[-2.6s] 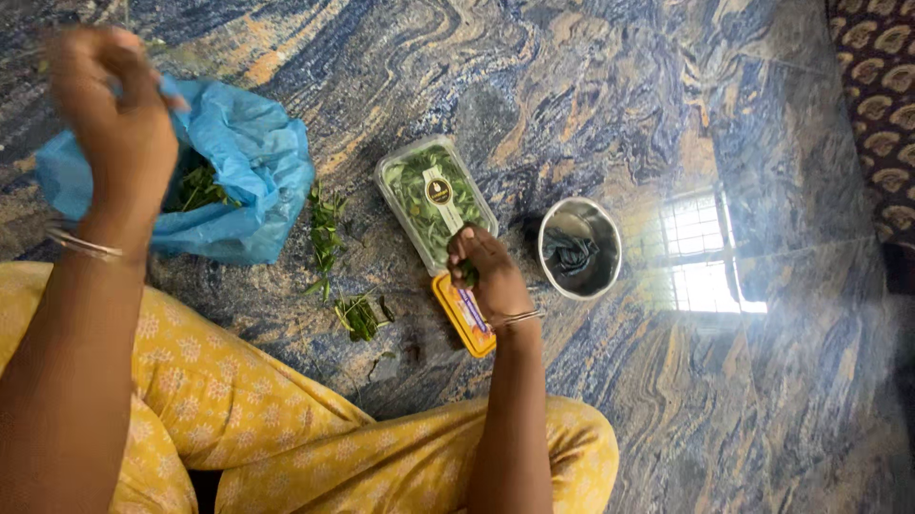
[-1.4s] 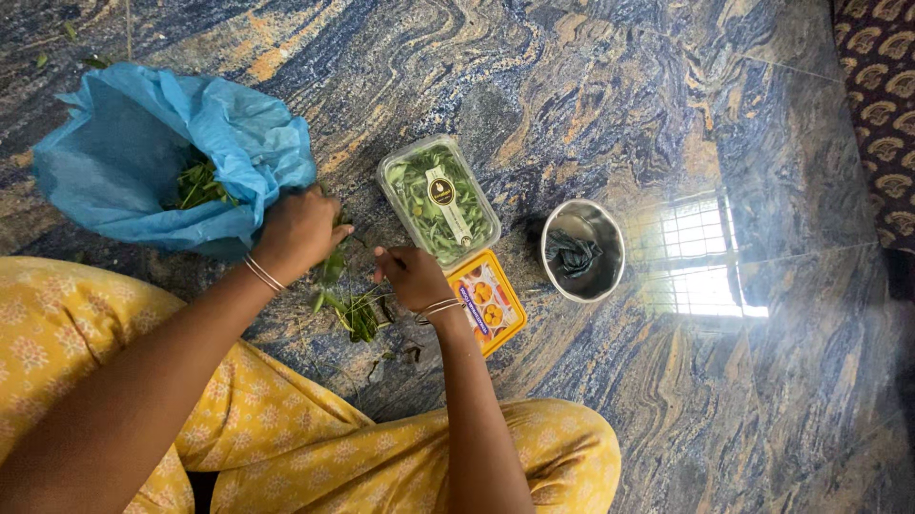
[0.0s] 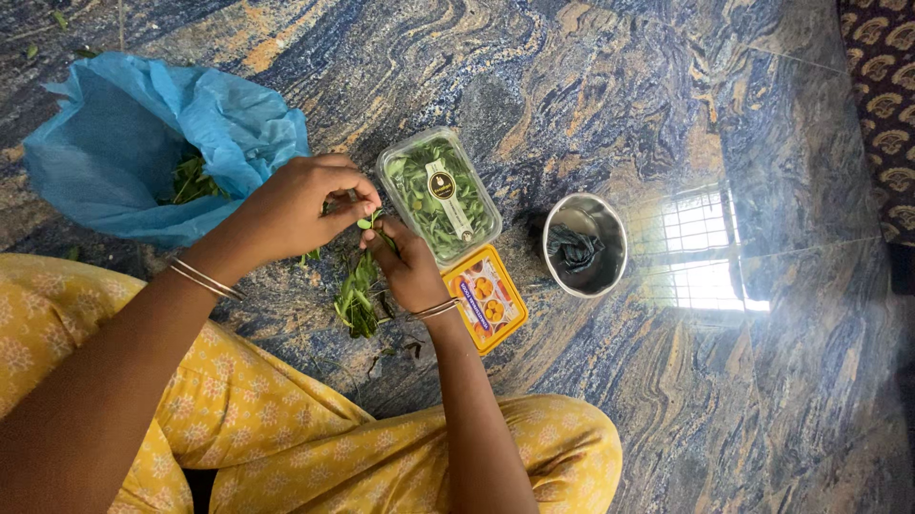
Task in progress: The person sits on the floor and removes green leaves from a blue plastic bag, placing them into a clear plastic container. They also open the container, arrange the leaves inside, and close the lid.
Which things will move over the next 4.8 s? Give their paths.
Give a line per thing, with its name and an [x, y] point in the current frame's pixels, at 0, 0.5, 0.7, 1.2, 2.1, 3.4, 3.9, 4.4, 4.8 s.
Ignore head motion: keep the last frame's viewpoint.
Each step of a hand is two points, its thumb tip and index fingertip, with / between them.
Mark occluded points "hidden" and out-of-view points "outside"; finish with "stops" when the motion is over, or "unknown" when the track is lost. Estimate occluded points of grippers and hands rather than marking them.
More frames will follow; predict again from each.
green leafy sprig: [360, 274] [362, 269] [388, 267] [395, 248] [440, 249] [426, 255] [424, 256] [390, 256] [375, 208]
left hand: [370, 210]/[366, 205] [381, 218]/[373, 205] [381, 202]/[369, 193] [376, 184]/[370, 179] [377, 278]/[375, 270] [377, 285]/[362, 270] [383, 291]/[382, 284] [392, 203]/[381, 210] [356, 163]/[356, 175]
right hand: [366, 236]/[365, 242] [377, 224]/[370, 225] [387, 222]/[379, 231] [397, 218]/[386, 231] [458, 215]/[451, 222] [443, 214]/[431, 230] [437, 211]/[428, 225] [390, 229]/[382, 241] [386, 222]/[378, 243]

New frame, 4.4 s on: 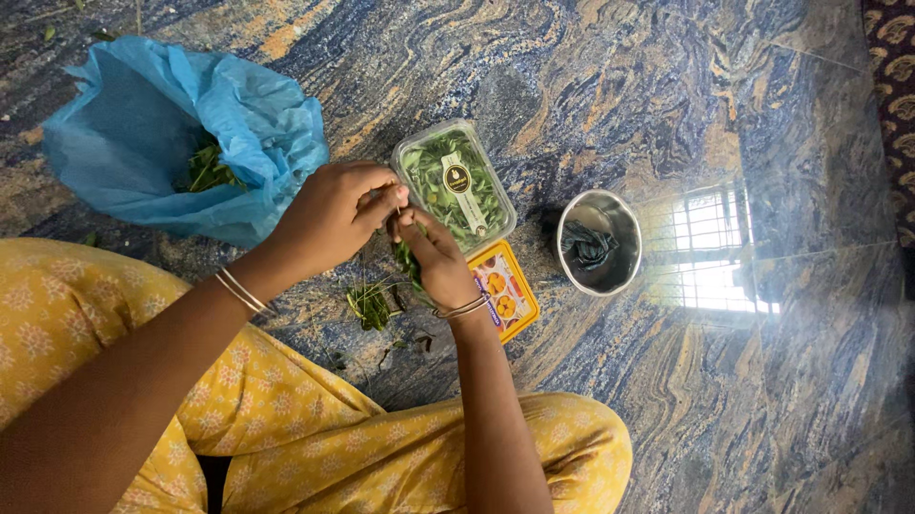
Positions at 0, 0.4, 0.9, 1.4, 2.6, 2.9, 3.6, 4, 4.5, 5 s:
green leafy sprig: [403, 250] [390, 201] hidden hidden hidden hidden hidden hidden hidden hidden
green leafy sprig: hidden hidden hidden [326, 232] [391, 249] [374, 178] hidden hidden hidden hidden
handful of stripped green leaves: hidden [402, 262] [420, 253] [415, 258] [405, 242] [396, 248] hidden hidden hidden hidden
left hand: [407, 196]/[395, 203] [371, 153]/[370, 165] [365, 275]/[372, 264] [345, 177]/[350, 177] [408, 200]/[405, 197] [348, 121]/[347, 125] [368, 291]/[382, 285] [395, 203]/[403, 172] [403, 194]/[417, 177] [404, 163]/[434, 169]
right hand: [403, 222]/[393, 234] [399, 215]/[390, 236] [427, 214]/[416, 228] [422, 208]/[417, 235] [412, 205]/[399, 225] [398, 213]/[384, 235] [432, 202]/[428, 237] [422, 225]/[430, 248] [388, 239]/[398, 258] [422, 212]/[411, 213]

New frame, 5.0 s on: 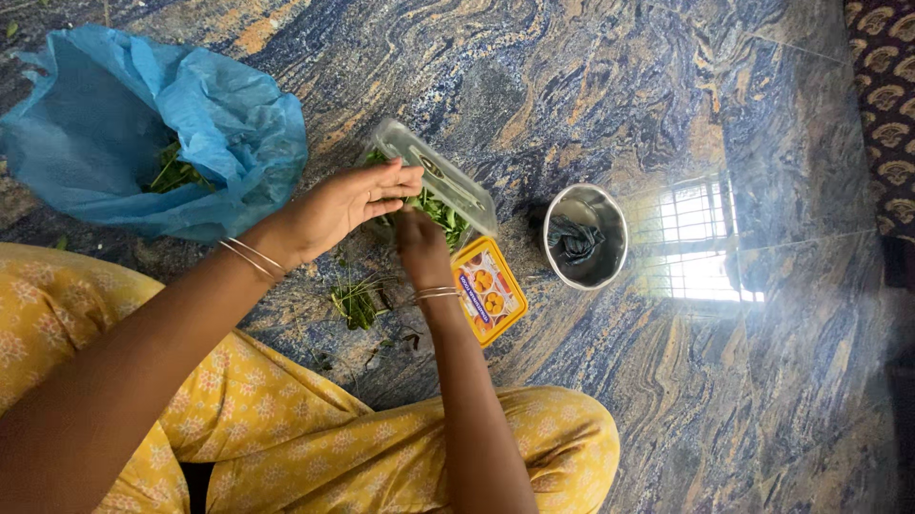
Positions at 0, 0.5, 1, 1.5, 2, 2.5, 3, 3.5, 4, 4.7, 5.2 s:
left hand: [383, 163]/[416, 169] [370, 139]/[413, 167] [363, 132]/[412, 167] [357, 127]/[411, 163] unknown
right hand: [406, 212]/[395, 213] [427, 214]/[436, 192] [419, 215]/[423, 198] [459, 210]/[452, 187] [404, 234]/[390, 218] [371, 266]/[371, 269] [373, 249]/[376, 248] [397, 224]/[398, 228] [345, 272]/[328, 259] [429, 227]/[421, 211] [360, 261]/[365, 244]

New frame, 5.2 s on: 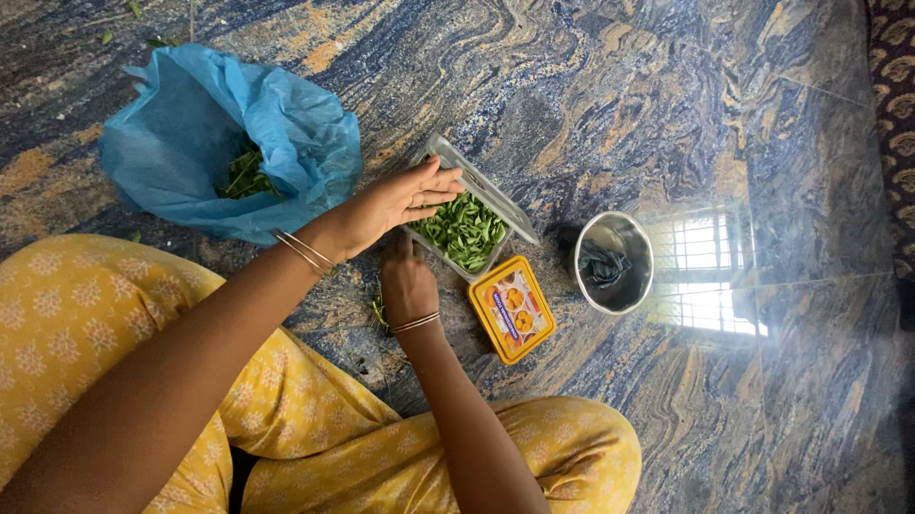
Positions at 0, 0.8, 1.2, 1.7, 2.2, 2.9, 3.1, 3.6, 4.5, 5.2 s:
clear plastic container of leaves: [456, 223] [456, 223] [456, 223] [456, 223] [456, 215] [440, 201] [441, 196] [446, 195] [466, 194] [448, 188]
clear plastic lid with label: [482, 187] [481, 188] [486, 182] [468, 199] [454, 207] [439, 194] [440, 187] [445, 185] [463, 180] [445, 181]
left hand: [428, 163]/[458, 172] [424, 160]/[455, 168] [429, 163]/[458, 158] [428, 192]/[423, 174] [392, 206]/[387, 194] [377, 204]/[377, 182] [380, 201]/[383, 177] [387, 188]/[385, 170] [384, 187]/[383, 196] [384, 194]/[379, 194]
right hand: [395, 265]/[399, 249] [420, 251]/[414, 236] [484, 233]/[475, 221] [503, 252]/[502, 249] [483, 265]/[498, 259] [478, 254]/[477, 251] [483, 247]/[481, 246] [496, 240]/[496, 238] [523, 223]/[521, 228] [484, 242]/[491, 239]

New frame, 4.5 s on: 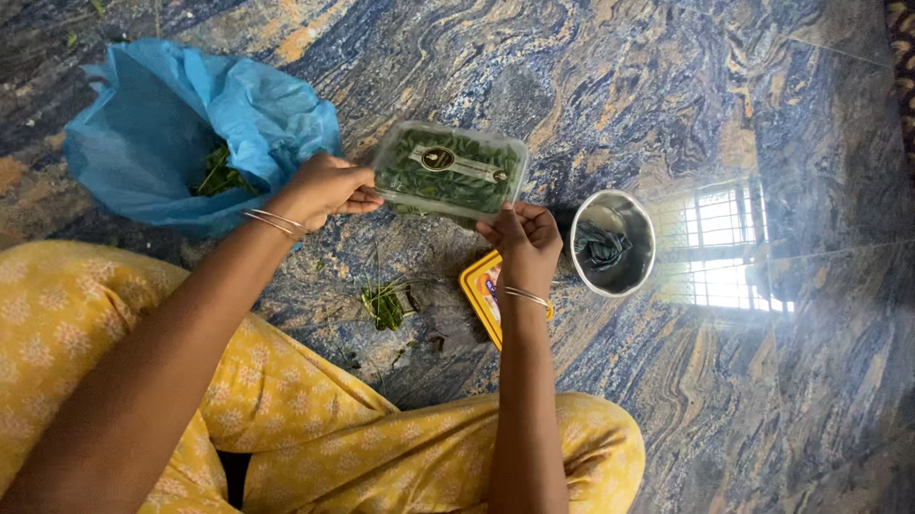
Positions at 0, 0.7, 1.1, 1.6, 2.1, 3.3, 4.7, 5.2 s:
clear plastic container of leaves: [448, 178] [434, 176] [433, 178] [441, 163] [435, 175] [436, 167] stops
clear plastic lid with label: [450, 167] [435, 170] [434, 172] [443, 157] [437, 169] [437, 161] stops
left hand: [372, 178]/[372, 188] [373, 186]/[369, 186] [371, 188]/[370, 182] [373, 167]/[375, 157] [370, 178]/[372, 175] [368, 174]/[370, 170] [365, 184]/[363, 179] [377, 186]/[367, 197]
right hand: [512, 207]/[511, 213] [479, 231]/[486, 227] [476, 228]/[481, 230] [493, 221]/[491, 220] [479, 228]/[480, 229] [481, 226]/[480, 225] [437, 233]/[439, 232] [449, 228]/[448, 229]

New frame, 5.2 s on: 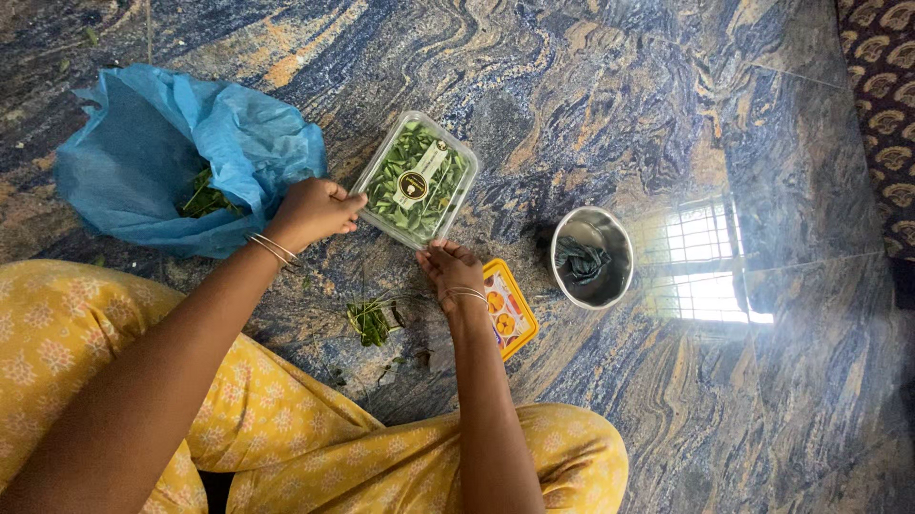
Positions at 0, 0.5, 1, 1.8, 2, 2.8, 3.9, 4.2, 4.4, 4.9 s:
left hand: [362, 200]/[352, 212] [364, 211]/[361, 213] [364, 198]/[364, 206] [371, 213]/[358, 208] [366, 206]/[356, 202] [364, 196]/[355, 194] [392, 237]/[378, 226] [390, 237]/[379, 226] [388, 228]/[386, 229] [385, 227]/[386, 227]
right hand: [435, 241]/[434, 242] [439, 240]/[438, 241] [444, 235]/[440, 238] [429, 241]/[432, 245] [425, 242]/[424, 245] [424, 241]/[425, 242] [414, 239]/[410, 241] [412, 237]/[407, 243] [415, 235]/[407, 236] [407, 239]/[408, 237]

